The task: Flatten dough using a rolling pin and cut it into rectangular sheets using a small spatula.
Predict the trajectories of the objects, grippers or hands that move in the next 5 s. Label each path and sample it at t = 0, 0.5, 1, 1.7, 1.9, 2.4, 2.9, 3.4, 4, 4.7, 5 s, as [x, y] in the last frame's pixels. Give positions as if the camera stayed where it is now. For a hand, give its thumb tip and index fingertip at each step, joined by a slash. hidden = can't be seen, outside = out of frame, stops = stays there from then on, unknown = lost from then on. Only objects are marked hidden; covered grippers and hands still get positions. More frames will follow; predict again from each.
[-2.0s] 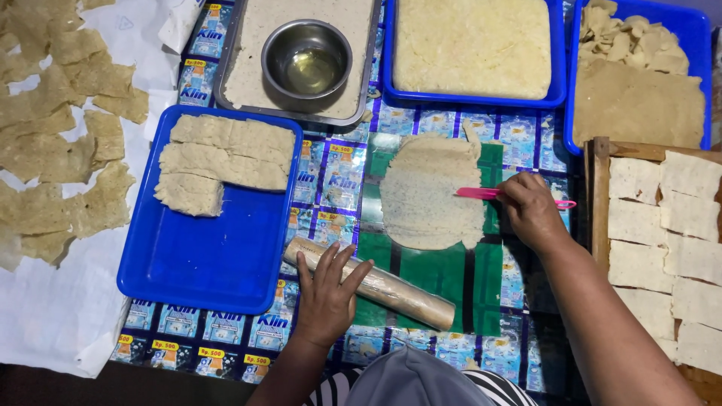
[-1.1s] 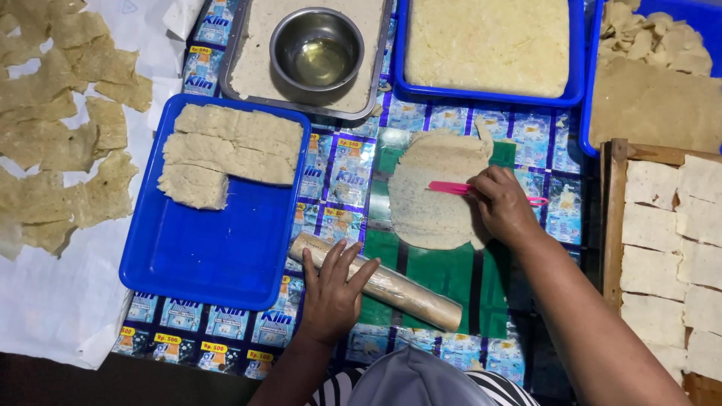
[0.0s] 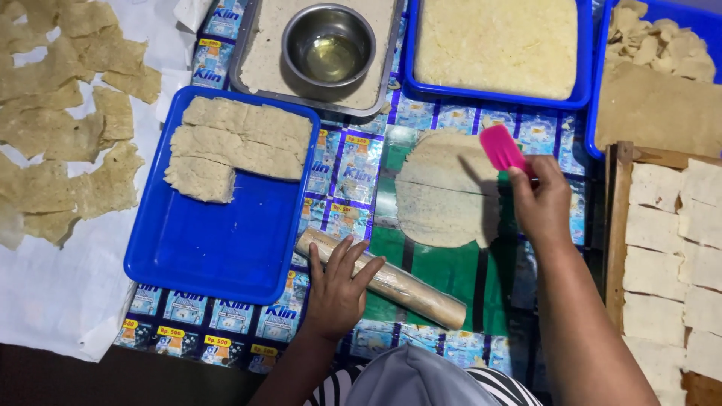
pink spatula: [516, 165] [534, 228] [537, 235] [509, 228] [501, 227] [477, 223] [448, 222] [549, 199] [509, 244] [496, 241] [496, 237]
right hand: [515, 169]/[516, 167] [537, 232]/[534, 227] [544, 238]/[538, 235] [520, 234]/[508, 226] [509, 232]/[499, 225] [480, 231]/[474, 222] [453, 228]/[447, 223] [548, 203]/[550, 202] [506, 249]/[518, 254] [494, 245]/[504, 249] [492, 242]/[502, 246]

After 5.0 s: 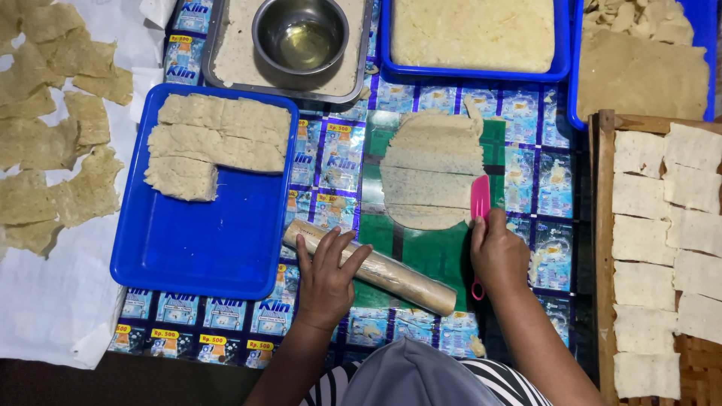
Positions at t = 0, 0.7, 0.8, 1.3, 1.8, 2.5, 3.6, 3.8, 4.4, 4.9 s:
pink spatula: [481, 217] [478, 219] [477, 226] [427, 211] [414, 207] [411, 200] [462, 228] [526, 235] [512, 222] [511, 219]
wooden rolling pin: [370, 267] [370, 267] [366, 267] [351, 294] stops
left hand: [345, 265]/[370, 248] [342, 267]/[369, 247] [339, 264]/[365, 242] [339, 272]/[350, 255] stops
right hand: [477, 221]/[487, 225] [476, 226]/[484, 227] [476, 232]/[485, 235] [427, 215]/[437, 218] [414, 210]/[424, 214] [409, 203]/[419, 207] [459, 238]/[463, 240] [520, 228]/[531, 247] [503, 219]/[516, 225] [505, 218]/[522, 228]

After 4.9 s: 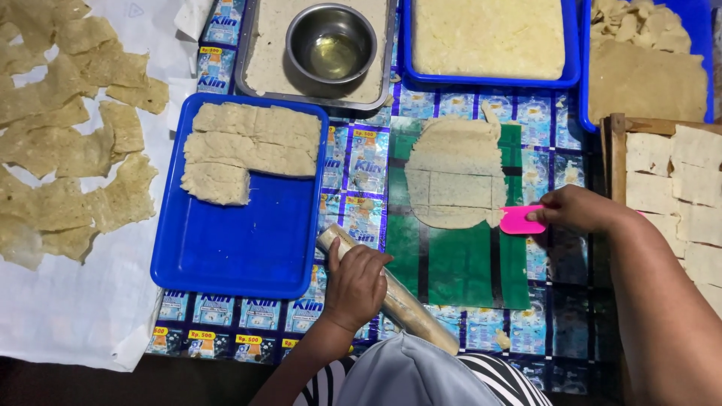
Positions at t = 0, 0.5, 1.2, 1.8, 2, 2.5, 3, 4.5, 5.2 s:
pink spatula: [535, 219] [517, 220] [463, 228] [498, 107] [489, 133] [531, 260] [511, 227] [427, 229] [480, 154]
rolled-out dough with ragged edges: [456, 170] [456, 170] [456, 170] [456, 170] [456, 170] [456, 170] [456, 170] [456, 170] [450, 144]
narrow dough edge trimming: [456, 217] [456, 217] [438, 222] [482, 91] [454, 111] [472, 123] [472, 123] [472, 123] hidden
right hand: [529, 218]/[545, 227] [507, 217]/[527, 228] [465, 221]/[467, 219] [518, 135]/[503, 103] [491, 153]/[489, 133] [528, 255]/[525, 262] [511, 222]/[503, 228] [437, 254]/[429, 237] [492, 163]/[487, 165]

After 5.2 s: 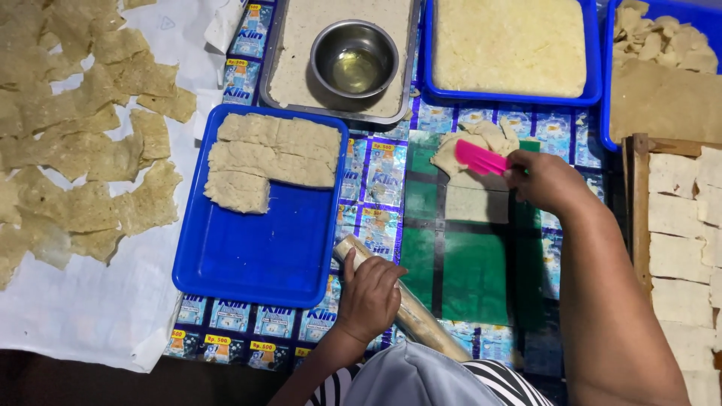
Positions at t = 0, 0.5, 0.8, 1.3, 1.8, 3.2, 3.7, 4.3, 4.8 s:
pink spatula: [500, 166] [526, 232] [512, 233] [498, 229] [492, 230] [495, 210] stops
rolled-out dough with ragged edges: [470, 156] [484, 148] stops
rectangular dough sheet: [476, 205] [476, 205] [475, 204] [480, 204] [463, 202] [675, 325] outside outside outside
left hand: [395, 286]/[404, 272] [393, 283]/[404, 272] [405, 277]/[417, 271] [465, 196]/[473, 194] [462, 191]/[457, 190] [647, 315]/[651, 293] outside outside [708, 333]/[704, 330]
right hand: [512, 175]/[507, 177] [524, 238]/[526, 248] [502, 239]/[501, 248] [494, 242]/[502, 243] [485, 240]/[482, 247] outside/[691, 321] outside outside outside

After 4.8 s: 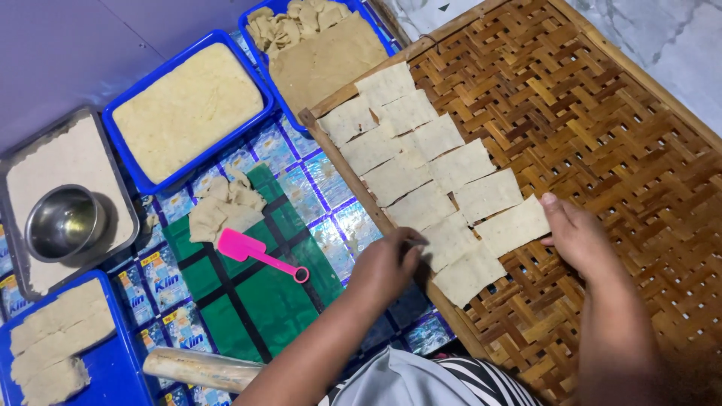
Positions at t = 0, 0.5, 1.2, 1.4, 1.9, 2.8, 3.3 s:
pink spatula: [258, 254] [258, 254] [254, 269] [235, 281] [225, 231] [247, 210] [285, 217]
wooden rolling pin: [219, 372] [219, 372] [224, 387] [228, 383] [224, 377] [235, 366] [237, 298]
rolled-out dough with ragged edges: [226, 208] [226, 208] [226, 208] [226, 208] [232, 203] [206, 216] [201, 215]
rectangular dough sheet: [513, 226] [498, 242] stops
left hand: [417, 250]/[423, 246] [251, 343]/[251, 327] [202, 392]/[206, 365] [208, 388]/[210, 361] [210, 383]/[211, 357] [239, 389]/[207, 348] [224, 325]/[202, 298]
right hand: [545, 194]/[541, 198] [510, 201]/[536, 184] [279, 293]/[263, 266] [266, 303]/[243, 277] [251, 240]/[247, 242] [273, 234]/[264, 207] [263, 264]/[274, 251]

